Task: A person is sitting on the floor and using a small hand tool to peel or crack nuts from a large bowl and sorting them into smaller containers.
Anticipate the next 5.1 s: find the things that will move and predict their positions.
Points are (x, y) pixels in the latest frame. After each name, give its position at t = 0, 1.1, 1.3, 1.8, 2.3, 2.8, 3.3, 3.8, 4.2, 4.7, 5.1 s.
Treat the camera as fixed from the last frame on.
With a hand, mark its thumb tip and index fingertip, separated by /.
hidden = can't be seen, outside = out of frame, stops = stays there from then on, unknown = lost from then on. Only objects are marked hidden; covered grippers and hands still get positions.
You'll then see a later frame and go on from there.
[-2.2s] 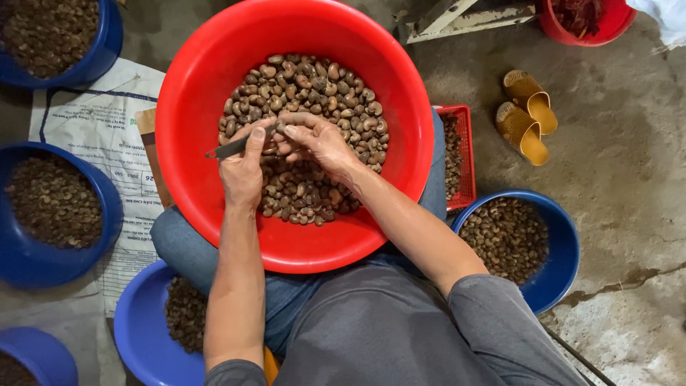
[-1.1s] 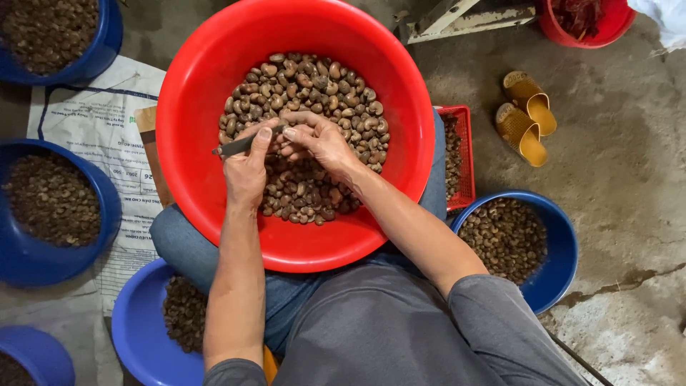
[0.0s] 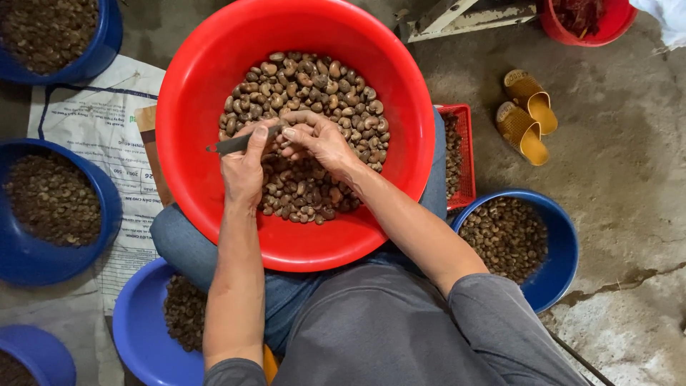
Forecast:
small dark peeling knife: (243, 140) (255, 143) (257, 143) (252, 144) (253, 145) (263, 149) (268, 145) (269, 143) (272, 145) (258, 147) (257, 148)
left hand: (261, 128)/(268, 122) (276, 132)/(283, 125) (279, 133)/(284, 126) (275, 132)/(281, 124) (274, 131)/(279, 124) (280, 138)/(280, 128) (281, 138)/(283, 127) (279, 136)/(276, 124) (283, 137)/(279, 126) (276, 137)/(283, 126) (275, 136)/(284, 130)
right hand: (289, 130)/(286, 117) (292, 136)/(291, 120) (294, 135)/(288, 118) (299, 125)/(287, 120) (320, 119)/(315, 107) (517, 180)/(515, 179) (524, 191)/(530, 185) (308, 131)/(305, 123) (307, 139)/(307, 135) (297, 134)/(291, 121) (296, 138)/(292, 122)

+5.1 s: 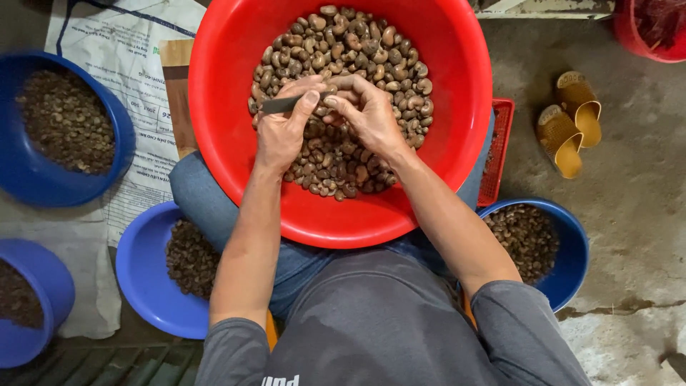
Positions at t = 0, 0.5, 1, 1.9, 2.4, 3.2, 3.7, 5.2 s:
left hand: (313, 93)/(323, 88) (316, 97)/(324, 91) (311, 96)/(318, 84) (313, 98)/(319, 85) (311, 96)/(316, 86) (324, 107)/(326, 94) (316, 103)/(316, 89) (315, 97)/(323, 91)
right hand: (331, 98)/(330, 79) (327, 105)/(328, 83) (328, 104)/(332, 86) (334, 93)/(324, 89) (373, 92)/(369, 79) (533, 220)/(539, 218) (415, 105)/(415, 85) (325, 103)/(326, 82)

